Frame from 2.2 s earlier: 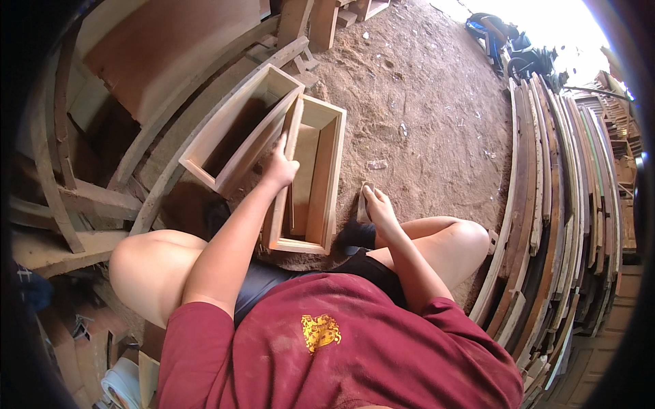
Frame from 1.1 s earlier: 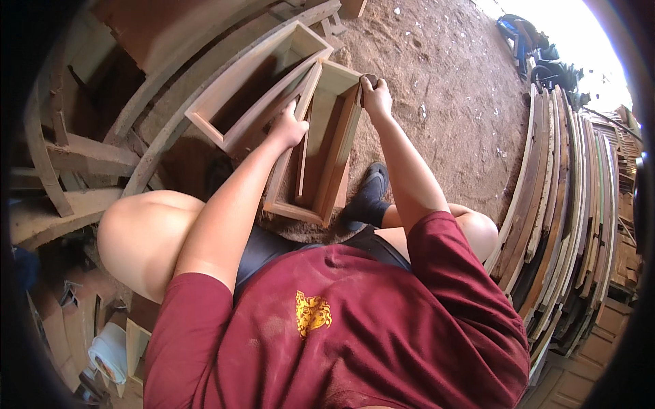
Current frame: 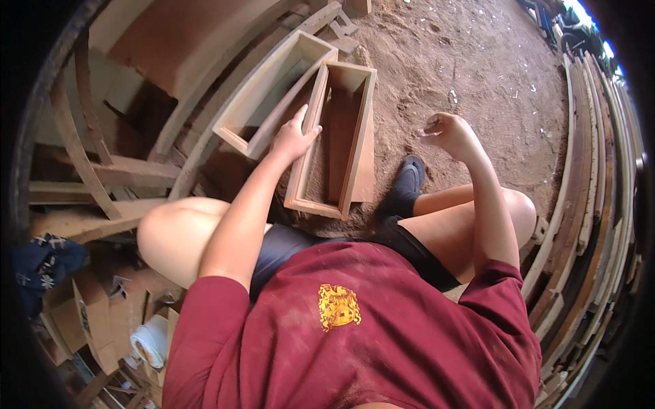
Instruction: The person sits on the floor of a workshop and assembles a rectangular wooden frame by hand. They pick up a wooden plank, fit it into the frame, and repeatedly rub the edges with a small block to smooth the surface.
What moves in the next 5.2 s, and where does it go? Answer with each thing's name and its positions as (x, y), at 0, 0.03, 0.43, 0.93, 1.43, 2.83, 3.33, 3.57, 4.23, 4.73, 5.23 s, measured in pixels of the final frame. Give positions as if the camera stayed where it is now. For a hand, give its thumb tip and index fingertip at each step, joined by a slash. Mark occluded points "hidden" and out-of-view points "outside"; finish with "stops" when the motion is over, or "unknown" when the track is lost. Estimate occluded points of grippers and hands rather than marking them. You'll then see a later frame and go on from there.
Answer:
rectangular wooden box frame: (332, 139) (329, 139) (325, 138) (365, 143) (352, 148) (339, 150) (336, 151) (337, 149) (338, 147) stops
small sanding block: (429, 131) (428, 131) (417, 168) (473, 131) (478, 127) (424, 129) (412, 130) (408, 117) (400, 103) (403, 113) (403, 105)
left hand: (313, 131)/(299, 106) (312, 130)/(300, 103) (297, 132)/(315, 129) (340, 144)/(339, 141) (341, 173)/(343, 169) (348, 131)/(330, 114) (340, 133)/(332, 123) (339, 134)/(334, 124) (338, 133)/(333, 121) (340, 133)/(335, 117) (366, 123)/(354, 110)
right hand: (422, 133)/(430, 129) (421, 136)/(431, 131) (417, 170)/(430, 165) (479, 134)/(485, 133) (486, 123)/(487, 118) (416, 128)/(422, 131) (408, 118)/(417, 126) (405, 105)/(412, 116) (396, 93)/(404, 101) (398, 105)/(407, 112) (398, 96)/(406, 104)

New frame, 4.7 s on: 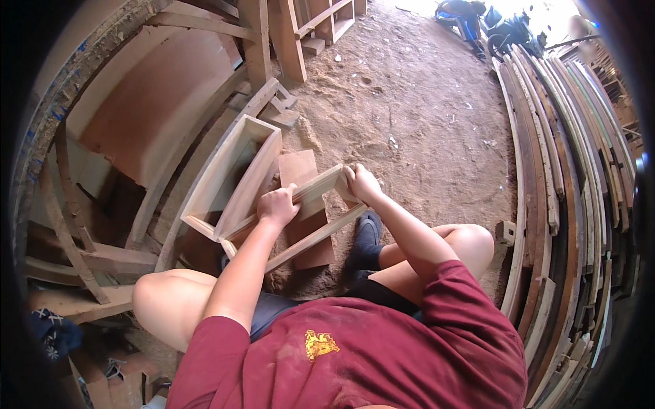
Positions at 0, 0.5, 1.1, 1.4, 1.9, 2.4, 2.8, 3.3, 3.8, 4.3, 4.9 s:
left hand: (298, 205)/(291, 191) (320, 191)/(308, 182) (325, 192)/(304, 188) (328, 189)/(305, 189) (331, 189)/(310, 190) stops
right hand: (345, 168)/(355, 173) (344, 161)/(353, 165) (349, 171)/(358, 175) (346, 162)/(355, 167) (348, 160)/(356, 164) (345, 158)/(348, 161) (345, 167)/(352, 169) (347, 166)/(354, 169) stops

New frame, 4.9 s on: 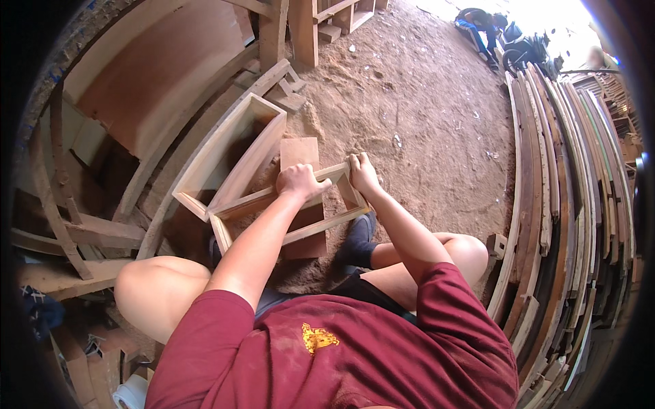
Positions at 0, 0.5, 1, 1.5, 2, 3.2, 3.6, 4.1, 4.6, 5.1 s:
small sanding block: (355, 164) (352, 169) (359, 182) (355, 179) (358, 183) (350, 166) (347, 163) (351, 164) (352, 166) (351, 171)
right hand: (352, 156)/(356, 160) (348, 163)/(355, 166) (354, 175)/(359, 178) (349, 170)/(356, 173) (353, 175)/(359, 179) (349, 159)/(353, 165) (344, 157)/(351, 162) (347, 158)/(354, 161) (349, 161)/(354, 163) (347, 164)/(351, 168)

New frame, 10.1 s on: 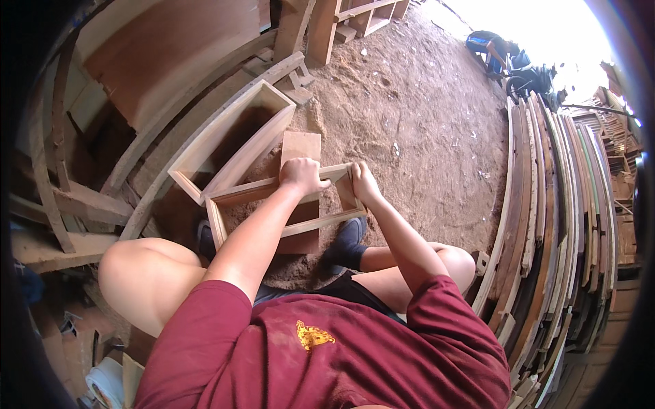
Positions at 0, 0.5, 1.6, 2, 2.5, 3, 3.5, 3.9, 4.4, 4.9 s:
rectangular wooden box frame: (288, 203) (282, 204) (283, 202) (284, 201) (285, 202) (283, 196) (294, 183) (304, 186) (308, 183) (301, 186)
small sanding block: (357, 173) (351, 174) (350, 162) (359, 193) (350, 162) (364, 196) (362, 185) (337, 183) (336, 193) (329, 162)
left hand: (329, 184)/(312, 174) (319, 182)/(308, 172) (317, 182)/(311, 172) (318, 182)/(312, 173) (316, 181)/(310, 172) (308, 180)/(313, 168) (286, 147)/(268, 142) (284, 140)/(274, 148) (297, 149)/(277, 145) (294, 157)/(278, 157)
right hand: (354, 165)/(354, 166) (349, 168)/(353, 169) (348, 154)/(351, 159) (356, 187)/(358, 190) (346, 158)/(351, 158) (362, 189)/(364, 194) (367, 168)/(362, 180) (324, 177)/(332, 182) (329, 185)/(340, 188) (329, 152)/(337, 159)

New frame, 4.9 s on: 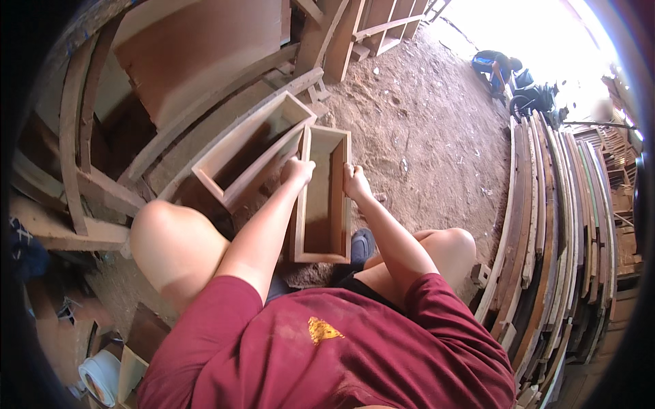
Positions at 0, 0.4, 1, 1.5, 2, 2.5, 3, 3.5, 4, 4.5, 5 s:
small sanding block: (349, 174) (349, 147) (354, 205) (352, 155) (354, 166) (353, 206) (356, 144) (355, 217) (349, 220) (351, 223) (353, 217)
right hand: (351, 164)/(356, 172) (351, 142)/(355, 141) (346, 200)/(372, 190) (344, 148)/(371, 148) (343, 163)/(370, 159) (345, 202)/(375, 192) (347, 139)/(379, 139) (342, 218)/(367, 208) (339, 222)/(370, 201) stops

